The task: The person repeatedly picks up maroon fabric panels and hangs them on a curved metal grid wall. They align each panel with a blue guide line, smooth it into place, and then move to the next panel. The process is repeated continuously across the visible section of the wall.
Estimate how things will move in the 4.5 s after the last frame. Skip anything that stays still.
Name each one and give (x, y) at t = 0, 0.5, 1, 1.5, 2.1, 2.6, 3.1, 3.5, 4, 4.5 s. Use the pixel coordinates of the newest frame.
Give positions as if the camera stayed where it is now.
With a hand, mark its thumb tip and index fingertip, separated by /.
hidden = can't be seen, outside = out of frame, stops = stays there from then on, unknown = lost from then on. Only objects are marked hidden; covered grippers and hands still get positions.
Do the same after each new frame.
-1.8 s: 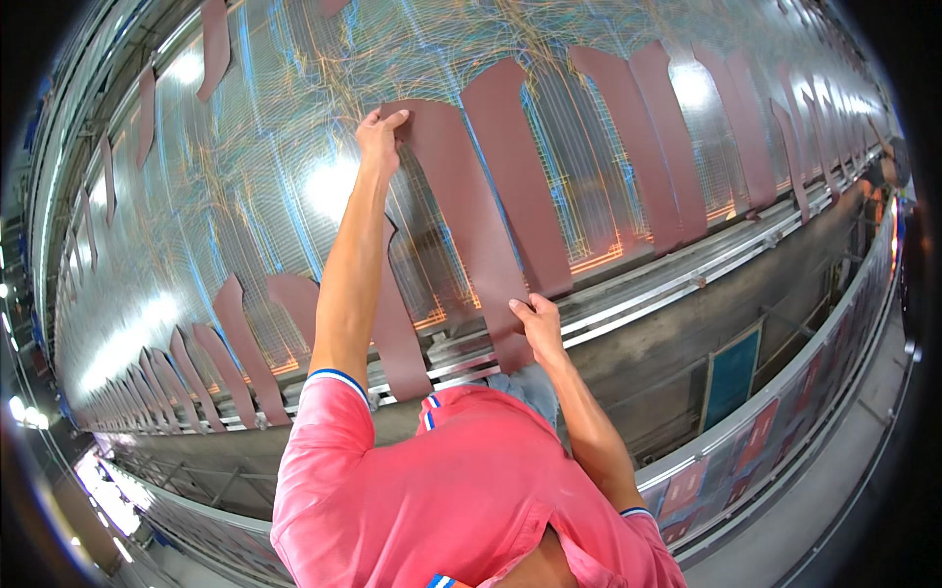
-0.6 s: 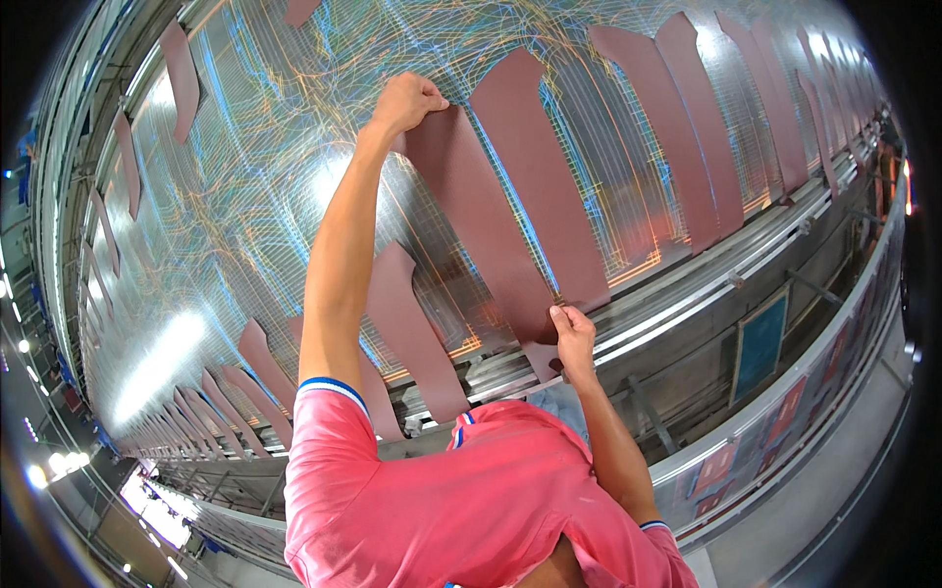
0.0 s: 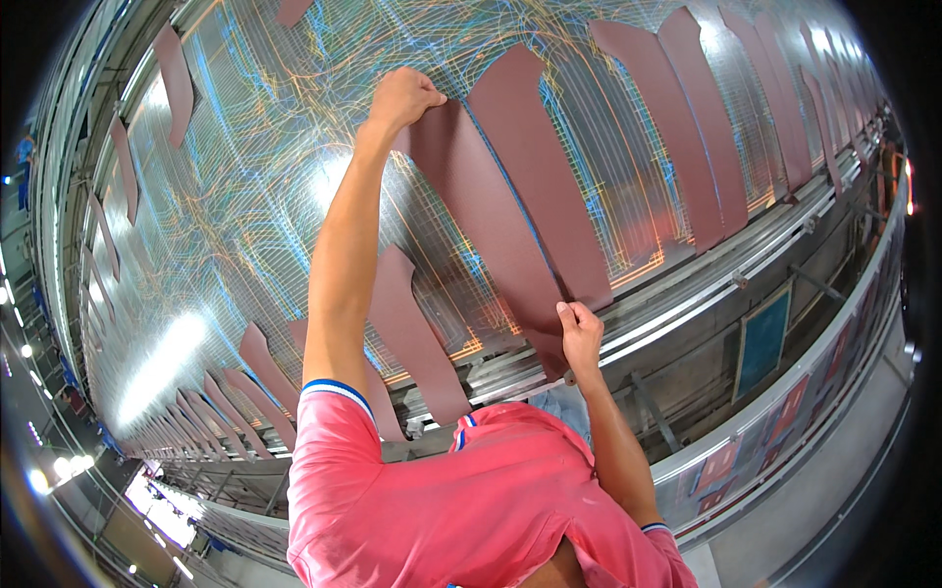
left hand: (441, 99)/(431, 101) (446, 100)/(434, 100) (444, 99)/(431, 97) (442, 95)/(429, 94) (439, 93)/(427, 93) (445, 97)/(430, 98) (444, 100)/(432, 100) (447, 102)/(431, 100) (456, 102)/(428, 91) (495, 167)/(446, 117)

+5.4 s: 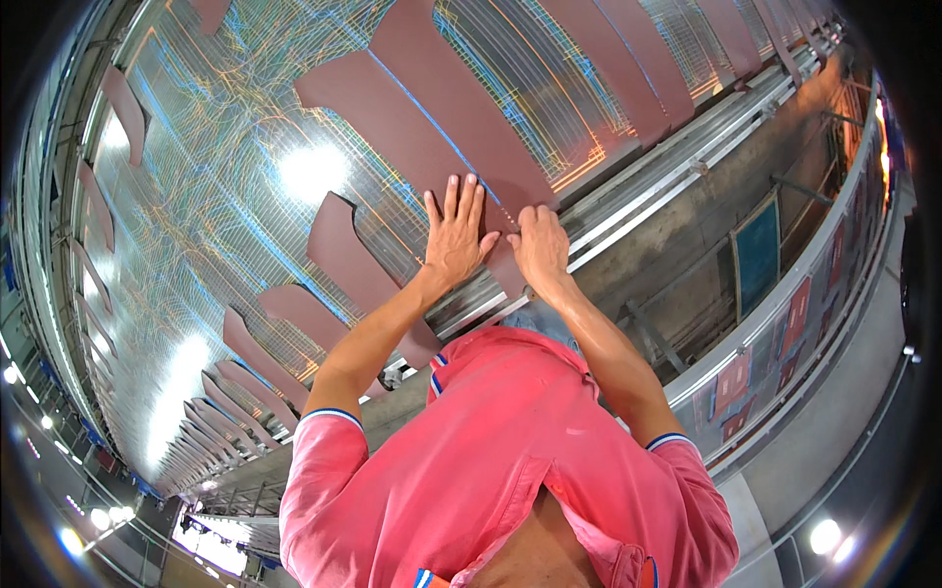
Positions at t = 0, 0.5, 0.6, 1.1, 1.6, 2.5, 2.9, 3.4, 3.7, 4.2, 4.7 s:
maroon fabric panel: (361, 275) (361, 275) (361, 275) (361, 275) (372, 266) (397, 256) (403, 247) (363, 307) (383, 323) (367, 287) (371, 270)
maroon fabric panel: (316, 323) (316, 323) (316, 323) (316, 323) (316, 323) (343, 295) (332, 302) (324, 333) stops
left hand: (496, 233)/(478, 187) (505, 267)/(487, 237) (510, 261)/(491, 233) (519, 258)/(496, 242) (409, 297)/(388, 304) (356, 309)/(350, 308) (345, 322)/(339, 319) (380, 330)/(379, 308) (400, 361)/(388, 339) (401, 329)/(381, 314) (417, 346)/(398, 318)
right hand: (512, 231)/(523, 230) (516, 214)/(515, 196) (527, 210)/(517, 183) (525, 202)/(508, 185) (493, 197)/(493, 182) (418, 247)/(425, 249) (421, 243)/(416, 242) (369, 275)/(362, 267) (359, 229)/(353, 238) (346, 184)/(343, 168) (377, 193)/(362, 202)

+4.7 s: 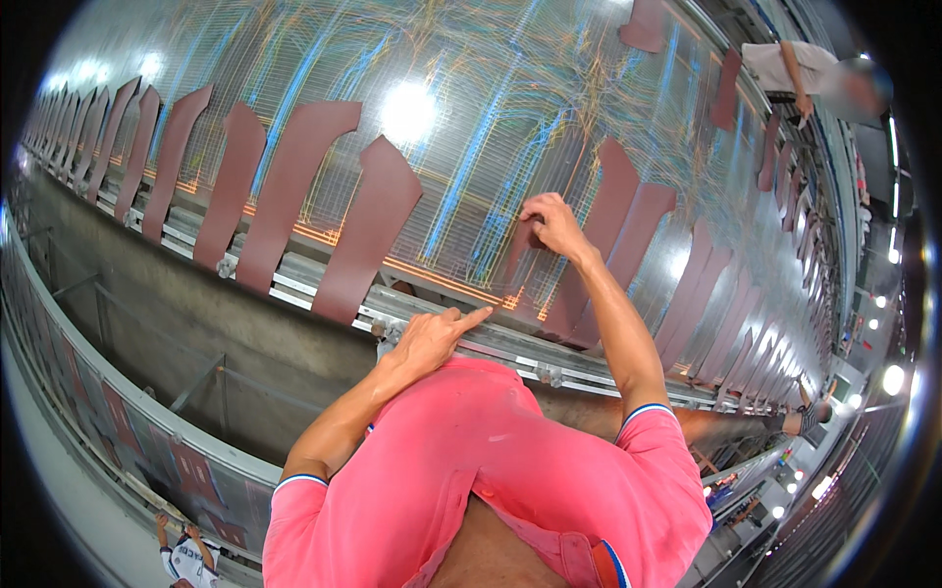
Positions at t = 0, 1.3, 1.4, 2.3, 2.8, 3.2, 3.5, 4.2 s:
maroon fabric panel: (515, 262) (484, 205) stops
left hand: (461, 334)/(484, 305) (430, 277)/(431, 278) (428, 277)/(429, 279) (423, 273)/(418, 282) stops
right hand: (538, 225)/(524, 215) (517, 102)/(519, 101) (516, 102)/(518, 102) (510, 99)/(520, 102) (510, 100)/(522, 103) (511, 98)/(528, 103) stops

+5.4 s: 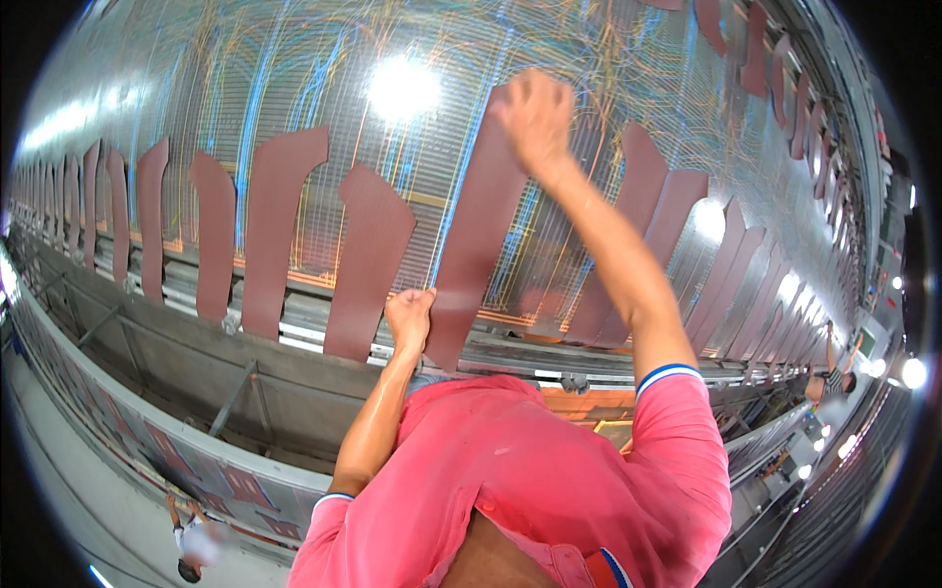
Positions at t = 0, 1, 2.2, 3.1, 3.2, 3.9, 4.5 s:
maroon fabric panel: (477, 228) (472, 193) (490, 192) stops
maroon fabric panel: (368, 262) (368, 262) (368, 259) (385, 236) (385, 233) (395, 229) (388, 226)
left hand: (431, 288)/(431, 299) (432, 320)/(433, 314) (340, 172)/(343, 146) (391, 117)/(404, 115) (392, 113)/(404, 112) (424, 114)/(439, 96) (427, 127)/(435, 107)
right hand: (492, 112)/(515, 84) (437, 365)/(435, 336) (375, 339)/(376, 327) (381, 324)/(381, 318) (382, 322)/(382, 317) (378, 326)/(388, 313) (376, 324)/(381, 321)

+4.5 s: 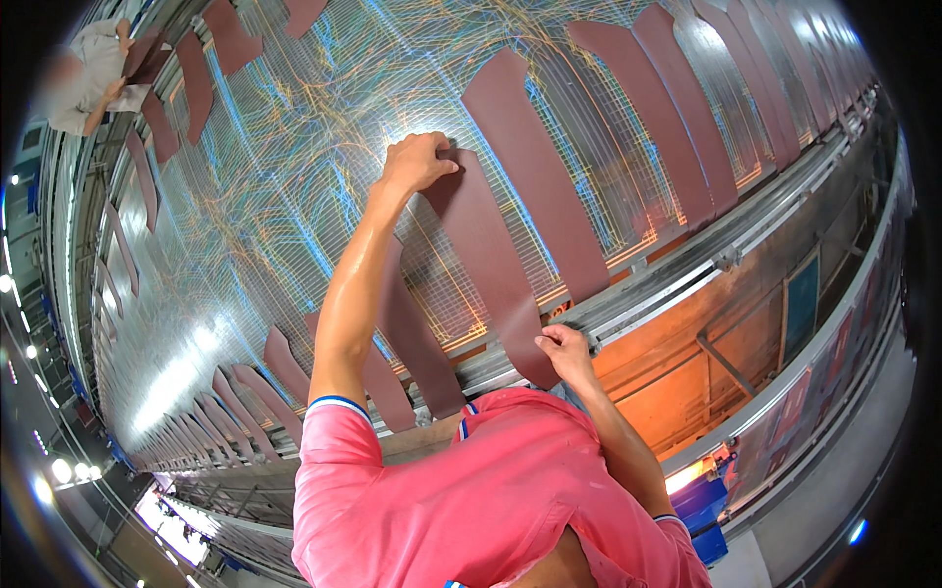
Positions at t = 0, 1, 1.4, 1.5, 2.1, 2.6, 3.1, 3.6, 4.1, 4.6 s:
maroon fabric panel: (489, 257) (489, 216) stops
left hand: (448, 166)/(441, 149) (441, 104)/(431, 105) (443, 107)/(433, 103) (442, 107)/(433, 103) (442, 107)/(433, 100) (438, 102)/(428, 102) (437, 102)/(428, 101) (437, 104)/(427, 101) (442, 108)/(432, 101) (447, 115)/(432, 108)
right hand: (539, 338)/(542, 333) (558, 289)/(558, 296) (559, 284)/(562, 294) (558, 283)/(562, 295) (555, 282)/(561, 297) (552, 280)/(556, 293) (553, 279)/(558, 294) stops

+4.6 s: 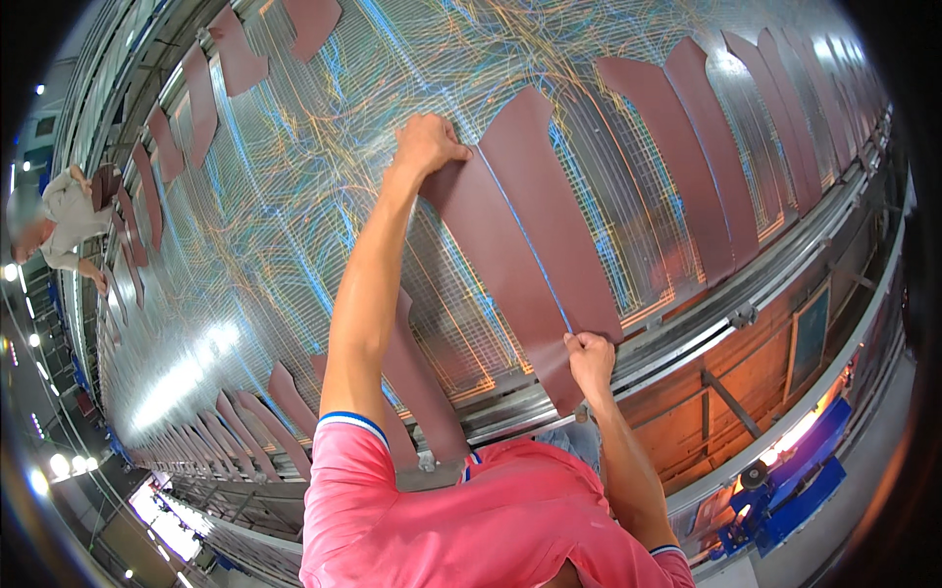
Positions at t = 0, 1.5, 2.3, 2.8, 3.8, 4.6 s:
maroon fabric panel: (419, 382) (419, 382) (419, 382) (413, 381) (419, 378) (401, 391)
maroon fabric panel: (393, 432) (393, 432) (393, 432) (393, 432) (346, 421) (352, 416)
left hand: (466, 155)/(450, 147) (563, 350)/(561, 302) (556, 363)/(546, 343) (423, 401)/(410, 400) (359, 416)/(348, 416) (461, 431)/(450, 423)
right hand: (569, 334)/(575, 351) (562, 370)/(565, 358) (587, 330)/(594, 324) (581, 309)/(591, 302) (439, 340)/(436, 328) (388, 298)/(384, 295)

